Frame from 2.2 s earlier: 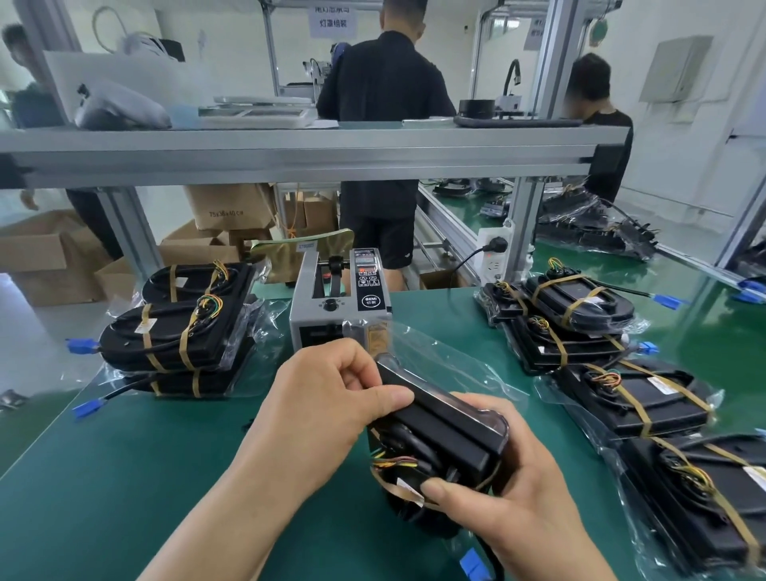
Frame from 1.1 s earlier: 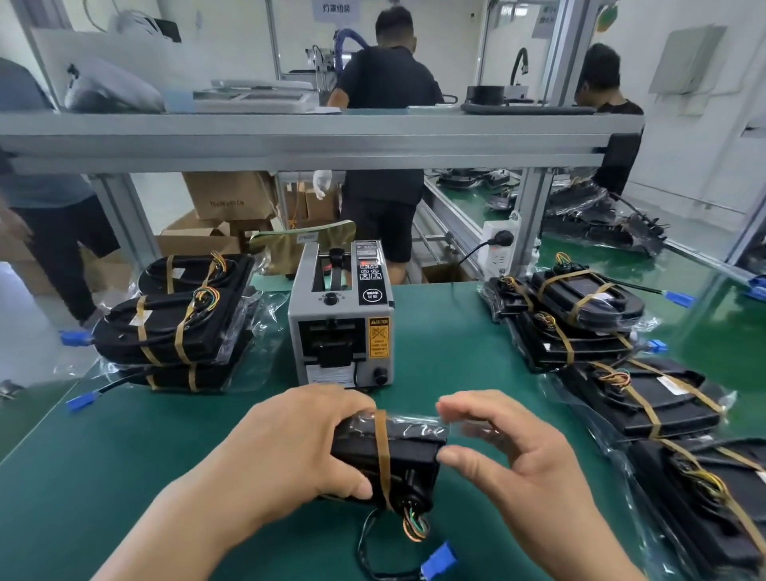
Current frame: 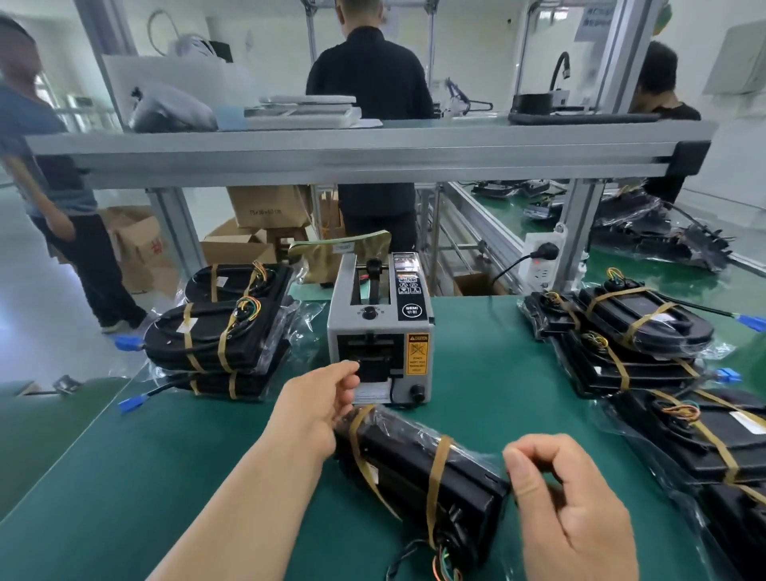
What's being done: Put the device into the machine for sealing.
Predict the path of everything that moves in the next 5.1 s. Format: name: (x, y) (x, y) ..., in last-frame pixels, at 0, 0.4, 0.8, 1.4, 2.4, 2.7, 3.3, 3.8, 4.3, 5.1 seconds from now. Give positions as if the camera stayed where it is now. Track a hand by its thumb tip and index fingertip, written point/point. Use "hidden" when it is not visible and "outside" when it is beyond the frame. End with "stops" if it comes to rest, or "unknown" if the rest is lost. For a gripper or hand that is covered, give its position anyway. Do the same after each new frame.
black device in plastic film with rubber bands: (421, 482) (425, 482) (433, 485) (443, 497) (449, 511) (450, 510) (448, 511) (452, 515) stops
left hand: (357, 369)/(362, 371) (366, 359)/(369, 361) (373, 354)/(372, 359) (405, 416)/(403, 427) (485, 480)/(476, 501) (479, 482)/(469, 502) (474, 486)/(468, 499) (470, 487)/(467, 503) (468, 490)/(462, 503) (489, 487)/(446, 491)
right hand: (504, 457)/(507, 459) (484, 532)/(483, 473) (484, 546)/(485, 477) (481, 548)/(483, 495) (511, 489)/(479, 490) (514, 493)/(478, 488) (510, 493)/(476, 491) stops

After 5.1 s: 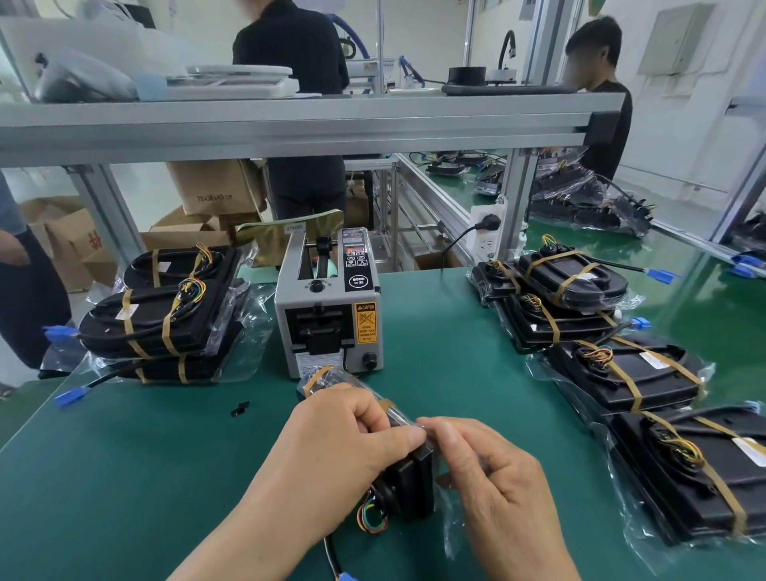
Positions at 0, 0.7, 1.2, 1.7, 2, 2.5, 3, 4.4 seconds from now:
black device in plastic film with rubber bands: (390, 458) (389, 460) (378, 446) (364, 434) (352, 433) (360, 461) (360, 446) (381, 440)
left hand: (423, 428)/(385, 437) (418, 446)/(388, 420) (375, 413)/(372, 410) (324, 385)/(341, 377) (330, 373)/(339, 376) (323, 353)/(326, 356) (324, 340)/(327, 343) (327, 389)/(331, 406)
right hand: (440, 433)/(410, 437) (441, 432)/(410, 436) (412, 446)/(406, 424) (411, 436)/(403, 412) (318, 407)/(334, 373) (332, 382)/(335, 390) (319, 407)/(339, 405) (337, 375)/(351, 388)

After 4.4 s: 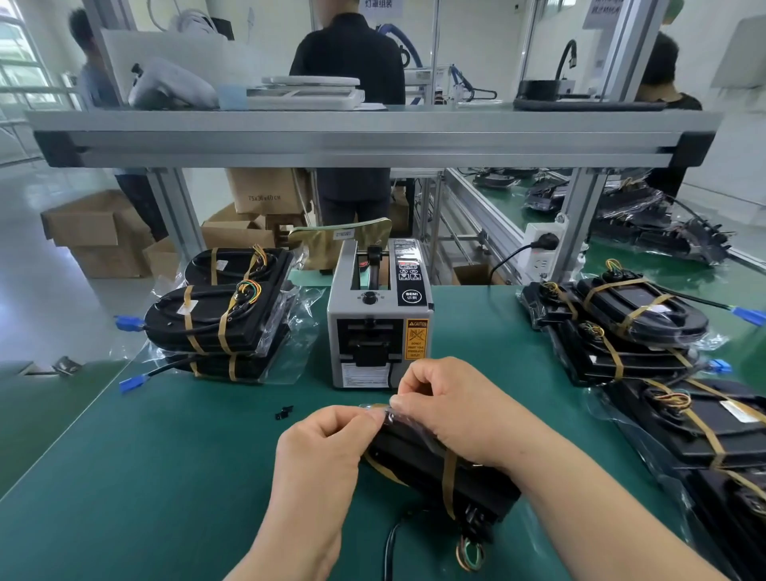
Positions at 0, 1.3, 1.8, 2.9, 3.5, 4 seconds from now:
black device in plastic film with rubber bands: (433, 470) (434, 473) (431, 473) (449, 485) (348, 513) (153, 416)
left hand: (380, 409)/(384, 428) (383, 416)/(359, 418) (383, 414)/(368, 418) (379, 483)/(366, 418) (352, 519)/(334, 430) (112, 399)/(136, 407)
right hand: (390, 394)/(404, 409) (388, 395)/(403, 410) (386, 396)/(403, 410) (438, 403)/(417, 396) (387, 388)/(354, 377) (236, 447)/(277, 380)

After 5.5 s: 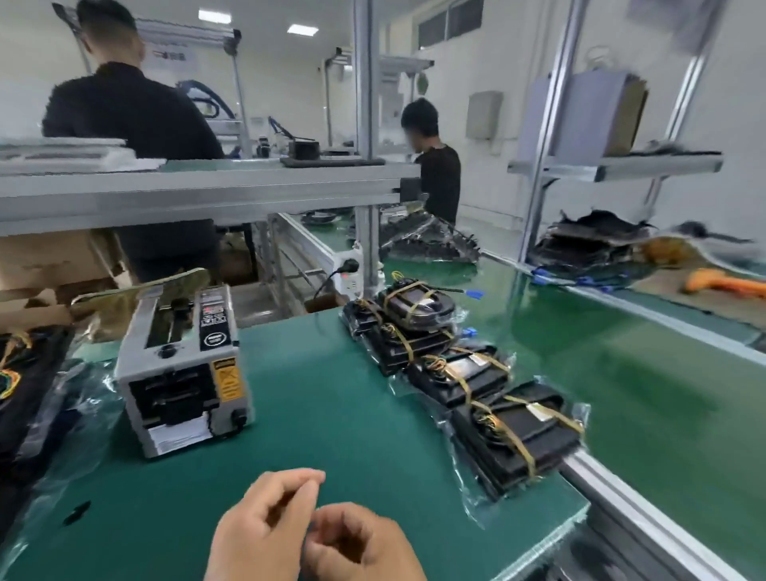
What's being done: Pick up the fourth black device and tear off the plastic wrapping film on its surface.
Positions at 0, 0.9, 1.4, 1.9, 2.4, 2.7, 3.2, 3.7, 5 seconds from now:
black device in plastic film with rubber bands: (515, 434) (505, 432) (394, 437) (263, 495) (266, 518) (255, 527) (278, 516) (285, 492) (311, 469)
left hand: (314, 492)/(332, 492) (494, 406)/(476, 432) (371, 517)/(374, 468) outside (200, 463)/(210, 436) (171, 387)/(178, 391) (199, 452)/(204, 448) (175, 380)/(200, 374) (182, 393)/(174, 397)
right hand: (300, 545)/(297, 546) (534, 448)/(539, 454) (422, 449)/(421, 430) (214, 532)/(230, 432) (203, 564)/(215, 472) (209, 560)/(210, 472) (230, 547)/(225, 461) (230, 538)/(230, 446) (231, 522)/(257, 416)

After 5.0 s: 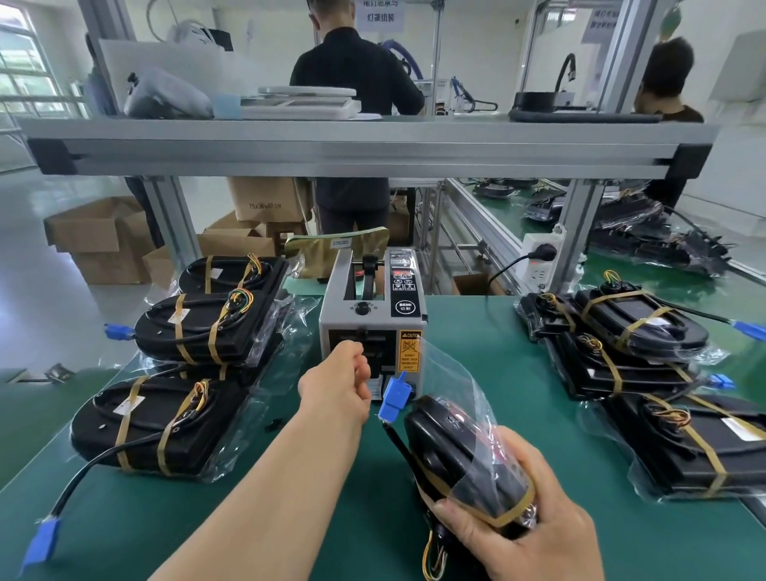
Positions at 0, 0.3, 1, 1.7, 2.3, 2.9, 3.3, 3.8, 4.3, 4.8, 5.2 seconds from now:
black device in plastic film with rubber bands: (467, 473) (466, 474) (464, 489) (465, 489) (466, 486) (465, 490) (466, 488) (472, 483) (426, 481) (405, 491) (411, 488)
left hand: (362, 351)/(356, 353) (352, 355)/(349, 373) (453, 415)/(440, 436) (449, 410)/(433, 435) (451, 420)/(433, 438) (434, 401)/(419, 412) (466, 444)/(422, 410) (388, 436)/(375, 403) (400, 506)/(404, 412) (397, 502)/(413, 418) (399, 495)/(412, 410)
right hand: (424, 540)/(466, 426) (417, 536)/(462, 429) (418, 546)/(456, 455) (419, 541)/(460, 452) (417, 543)/(461, 449) (417, 548)/(455, 451) (417, 542)/(460, 432) (423, 553)/(474, 443) (476, 557)/(469, 438) (499, 489)/(481, 466) (471, 548)/(449, 458)

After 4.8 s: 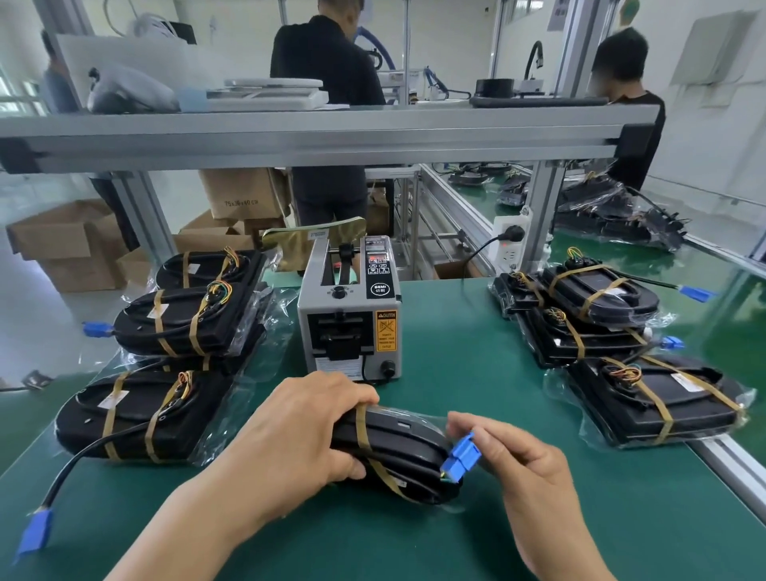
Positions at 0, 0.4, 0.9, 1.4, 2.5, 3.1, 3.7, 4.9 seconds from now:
black device in plastic film with rubber bands: (383, 453) (388, 449) (395, 458) (413, 448) (416, 462) (410, 463) (409, 467) (403, 463)
left hand: (376, 463)/(388, 387) (377, 457)/(387, 381) (336, 340)/(341, 348) (337, 334)/(337, 340) (426, 437)/(424, 455) (428, 436)/(423, 447) (419, 441)/(417, 452) (413, 437)/(381, 411)
right hand: (469, 444)/(452, 427) (441, 493)/(423, 421) (451, 516)/(456, 444) (461, 513)/(469, 442) (431, 544)/(446, 473) (425, 545)/(442, 474) (427, 555)/(441, 474) (430, 536)/(445, 467)

